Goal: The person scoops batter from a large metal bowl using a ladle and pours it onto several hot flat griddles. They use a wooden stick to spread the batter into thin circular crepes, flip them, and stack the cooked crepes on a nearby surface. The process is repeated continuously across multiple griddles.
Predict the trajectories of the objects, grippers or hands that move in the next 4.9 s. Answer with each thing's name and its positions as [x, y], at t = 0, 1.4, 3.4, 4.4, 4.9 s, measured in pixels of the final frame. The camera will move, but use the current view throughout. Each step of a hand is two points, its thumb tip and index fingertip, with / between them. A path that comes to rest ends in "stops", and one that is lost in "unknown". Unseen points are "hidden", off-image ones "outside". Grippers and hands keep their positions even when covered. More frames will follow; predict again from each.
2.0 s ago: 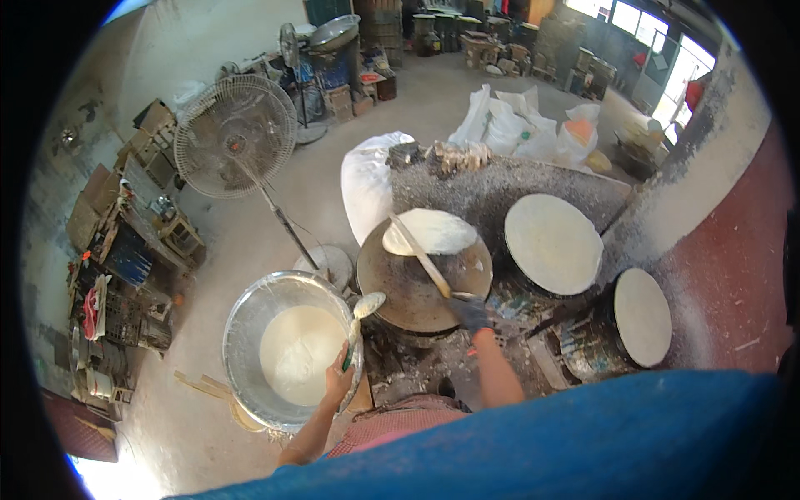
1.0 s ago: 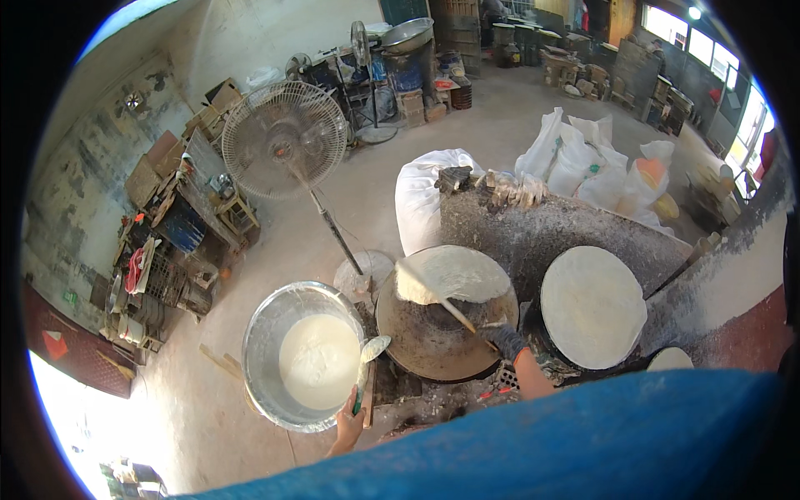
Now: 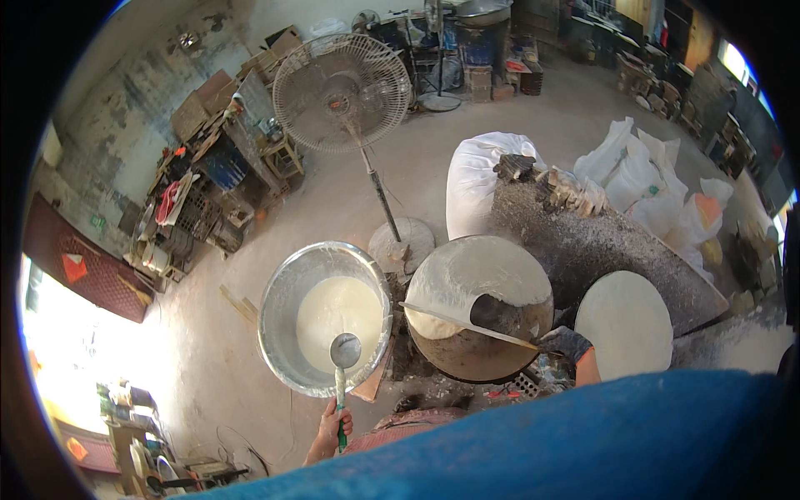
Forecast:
metal ladle with green handle: [340, 381] [307, 379] [349, 383] [359, 350] [440, 343]
long flat wooden stick: [470, 326] [429, 342] [505, 329] [541, 328] [476, 354]
left hand: [346, 410]/[344, 408] [302, 407]/[306, 391] [341, 399]/[332, 412] [359, 365]/[353, 370] [449, 363]/[448, 357]
right hand: [538, 337]/[536, 339] [439, 413]/[448, 407] [511, 361]/[506, 355] [523, 396]/[528, 389] [467, 423]/[481, 420]

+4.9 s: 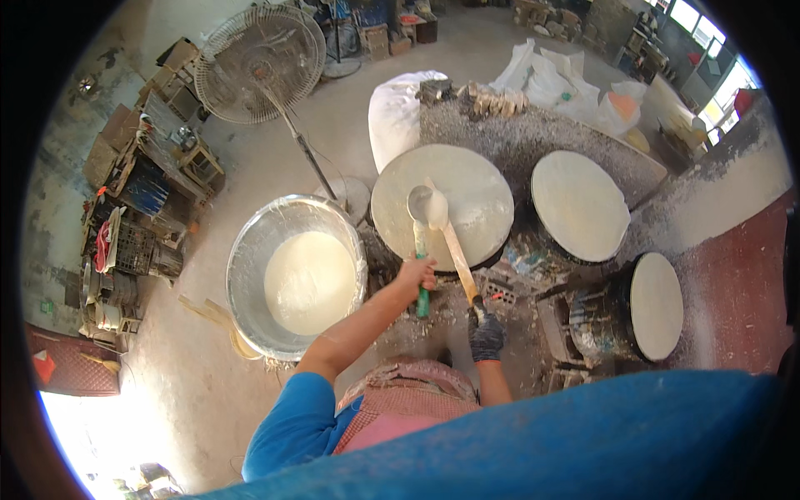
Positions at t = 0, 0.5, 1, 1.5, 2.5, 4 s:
metal ladle with green handle: [420, 242] [381, 296] [426, 308] [487, 282] [478, 295] [646, 421]
long flat wooden stick: [455, 247] [455, 234] [617, 280] [657, 202] [577, 245] [609, 463]
left hand: [435, 257]/[431, 255] [374, 313]/[388, 305] [414, 321]/[411, 330] [471, 314]/[481, 304] [453, 313]/[468, 308] [640, 425]/[640, 425]
right hand: [473, 318]/[484, 311] [476, 326]/[485, 314] [569, 329]/[574, 335] [629, 235]/[629, 238] [540, 304]/[541, 304] [562, 493]/[562, 494]

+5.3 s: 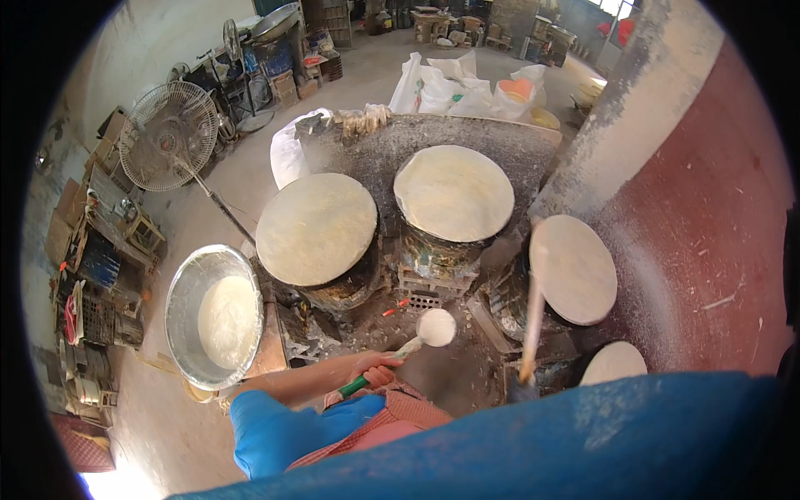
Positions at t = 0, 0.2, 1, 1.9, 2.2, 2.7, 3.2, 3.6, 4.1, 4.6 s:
metal ladle with green handle: [404, 350] [374, 326] [358, 307] [366, 313] [375, 312] [405, 318] [383, 312] [381, 305] [383, 302] [402, 310]
long flat wooden stick: [535, 306] [422, 227] [409, 121] [443, 118] [496, 204] [486, 194] [467, 166] [467, 163] [473, 167] [521, 256]
left hand: [399, 358]/[387, 362] [367, 339]/[349, 343] [345, 326]/[355, 324] [352, 330]/[357, 331] [366, 326]/[371, 324] [395, 332]/[407, 329] [376, 327]/[384, 323] [375, 319]/[380, 316] [376, 314]/[382, 312] [379, 319]/[393, 322]
right hand: [513, 372]/[526, 376] [455, 290]/[465, 289] [410, 166]/[416, 173] [443, 174]/[456, 187] [490, 261]/[500, 268] [503, 244]/[512, 235] [483, 201]/[489, 191] [481, 197]/[487, 194] [485, 200]/[492, 199] [503, 314]/[509, 316]

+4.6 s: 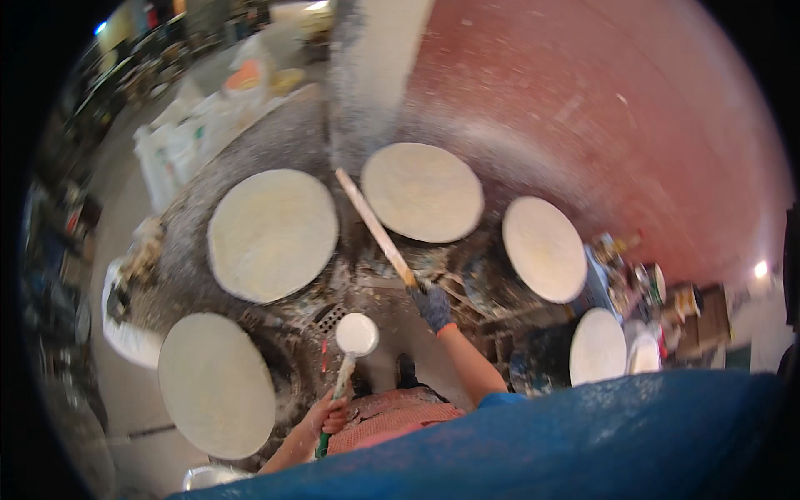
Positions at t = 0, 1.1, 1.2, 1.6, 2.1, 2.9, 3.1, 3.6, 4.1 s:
metal ladle with green handle: [344, 375] [525, 400] [525, 408] [555, 460] [544, 492] [509, 468] [503, 466] [524, 492] [531, 494]
long flat wooden stick: [376, 229] [571, 440] [568, 467] outside [608, 487] [591, 452] [590, 461] [572, 499] outside
left hand: [340, 401]/[349, 389] [514, 404]/[522, 405] [515, 412]/[523, 412] [547, 463]/[553, 464] [535, 499]/[541, 497] [498, 479]/[505, 473] [494, 473]/[501, 469] [515, 499]/[523, 495] outside/[524, 498]
right hand: [411, 288]/[414, 283] [536, 475]/[533, 478] [535, 492]/[534, 495] outside [568, 499]/[567, 499] [559, 456]/[560, 454] [550, 490]/[555, 486] outside outside

